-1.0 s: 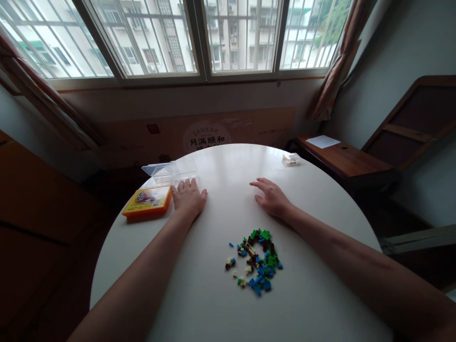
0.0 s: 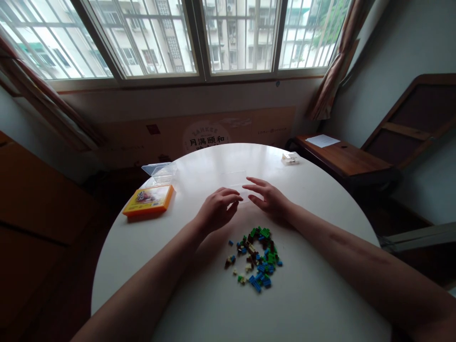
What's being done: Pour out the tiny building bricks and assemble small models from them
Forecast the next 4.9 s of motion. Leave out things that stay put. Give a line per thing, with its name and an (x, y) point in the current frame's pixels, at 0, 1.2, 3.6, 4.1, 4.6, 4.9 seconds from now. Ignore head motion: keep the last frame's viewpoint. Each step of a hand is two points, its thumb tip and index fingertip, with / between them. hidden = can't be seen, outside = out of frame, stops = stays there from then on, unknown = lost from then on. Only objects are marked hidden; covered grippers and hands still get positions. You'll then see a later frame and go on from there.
small clear plastic box with hinged lid: (230, 186) (236, 193) stops
left hand: (236, 202)/(244, 202) (201, 286)/(189, 303) unknown
right hand: (251, 197)/(243, 187) (250, 195)/(244, 185) (251, 190)/(247, 179) (252, 190)/(247, 181) (259, 187)/(255, 188) (260, 230)/(254, 233)

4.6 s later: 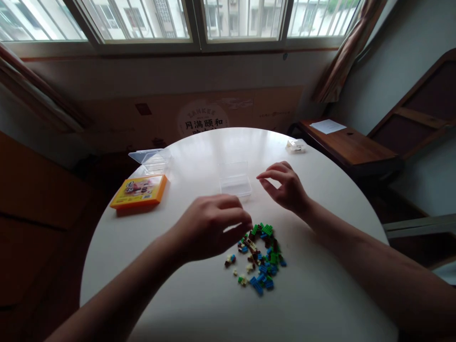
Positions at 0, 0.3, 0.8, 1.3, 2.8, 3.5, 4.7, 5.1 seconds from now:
right hand: (262, 181)/(257, 181) (262, 230)/(256, 233) (263, 235)/(257, 242) (265, 237)/(257, 244) (266, 248)/(255, 258) (262, 242)/(253, 248) (261, 250)/(252, 255) (260, 246)/(254, 250)

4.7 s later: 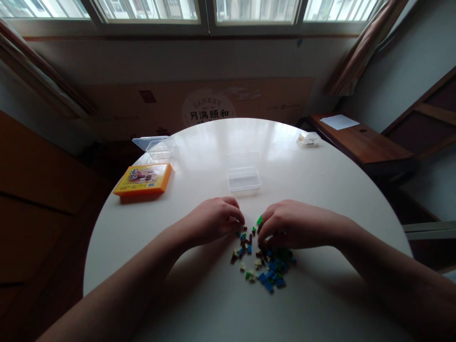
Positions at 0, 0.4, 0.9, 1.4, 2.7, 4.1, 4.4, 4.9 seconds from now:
small clear plastic box with hinged lid: (244, 177) (244, 177) (244, 177) (244, 177) (244, 178) (252, 199) (250, 197) (248, 195)
tiny cream building brick: hidden hidden hidden hidden (232, 192) (241, 204) stops
left hand: (239, 226)/(244, 229) (236, 228)/(241, 231) (233, 228)/(239, 232) (237, 228)/(242, 231) (229, 193)/(228, 194) (236, 194)/(229, 200) (238, 211)/(239, 196) (239, 215)/(240, 189)
right hand: (271, 246)/(261, 250) (270, 241)/(262, 245) (268, 239)/(266, 238) (264, 218)/(267, 216) (260, 192)/(250, 184) (269, 216)/(260, 219) (255, 209)/(246, 210) (248, 208)/(240, 207)

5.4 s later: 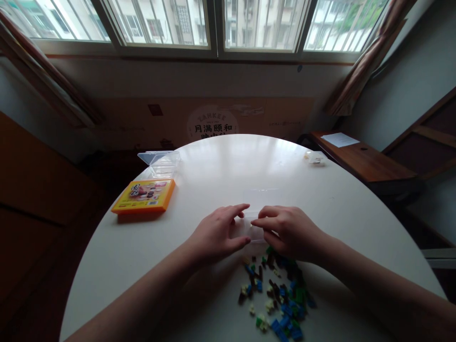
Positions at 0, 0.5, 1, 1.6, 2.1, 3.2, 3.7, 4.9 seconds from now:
small clear plastic box with hinged lid: (257, 219) (258, 219) (258, 220) (256, 219) (257, 217) (256, 216) (257, 216) (271, 224)
tiny cream building brick: (252, 225) (252, 225) (253, 227) (249, 221) (245, 216) (245, 214) (246, 214) (248, 221)
left hand: (247, 241)/(250, 207) (246, 241)/(250, 208) (247, 241)/(250, 208) (247, 240)/(250, 209) (248, 239)/(250, 208) (247, 239)/(249, 208) (247, 239)/(250, 209) (242, 258)/(249, 261)
right hand: (265, 231)/(252, 229) (267, 231)/(255, 231) (266, 231)/(254, 231) (263, 229)/(252, 226) (258, 228)/(250, 227) (257, 226)/(253, 230) (257, 224)/(248, 224) (284, 217)/(268, 214)

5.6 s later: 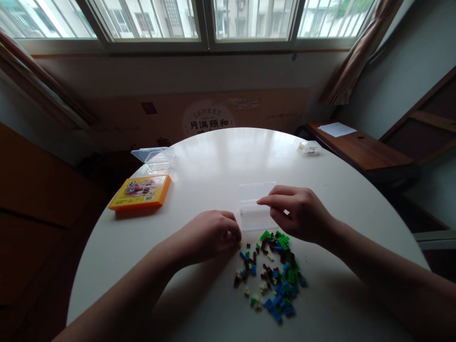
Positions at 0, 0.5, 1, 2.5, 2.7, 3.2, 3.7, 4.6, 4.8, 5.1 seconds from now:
small clear plastic box with hinged lid: (257, 211) (257, 211) (257, 211) (257, 211) (257, 211) (257, 211) (247, 208) (249, 204) stops
tiny cream building brick: hidden hidden (247, 225) (249, 220) (249, 219) (250, 214) (248, 216) (242, 210) stops
left hand: (233, 242)/(238, 248) (232, 237)/(240, 239) (244, 228)/(246, 229) (247, 227)/(249, 227) (245, 226)/(246, 222) (244, 228)/(243, 211) (244, 228)/(242, 207) stops
right hand: (273, 208)/(258, 206) (272, 211)/(257, 209) (258, 227)/(246, 223) (252, 228)/(247, 225) (253, 224)/(249, 221) (255, 214)/(252, 216) (253, 216)/(250, 219) (250, 214)/(244, 214) (250, 215)/(245, 215) (250, 214)/(247, 216)

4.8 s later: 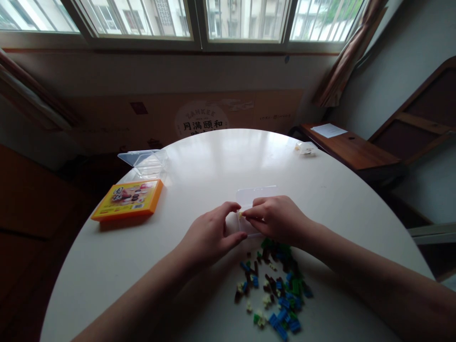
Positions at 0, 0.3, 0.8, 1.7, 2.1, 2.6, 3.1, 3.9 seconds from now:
left hand: (244, 235)/(241, 213) (242, 234)/(241, 212) (242, 234)/(240, 212) (243, 234)/(240, 212) (243, 234)/(240, 212) (244, 234)/(239, 215) (241, 257)/(234, 257) (245, 284)/(252, 288)
right hand: (249, 221)/(245, 221) (249, 221)/(247, 222) (250, 221)/(251, 225) (251, 220)/(250, 224) (252, 219)/(250, 223) (252, 219)/(245, 220) (257, 216)/(251, 217) (272, 227)/(264, 229)

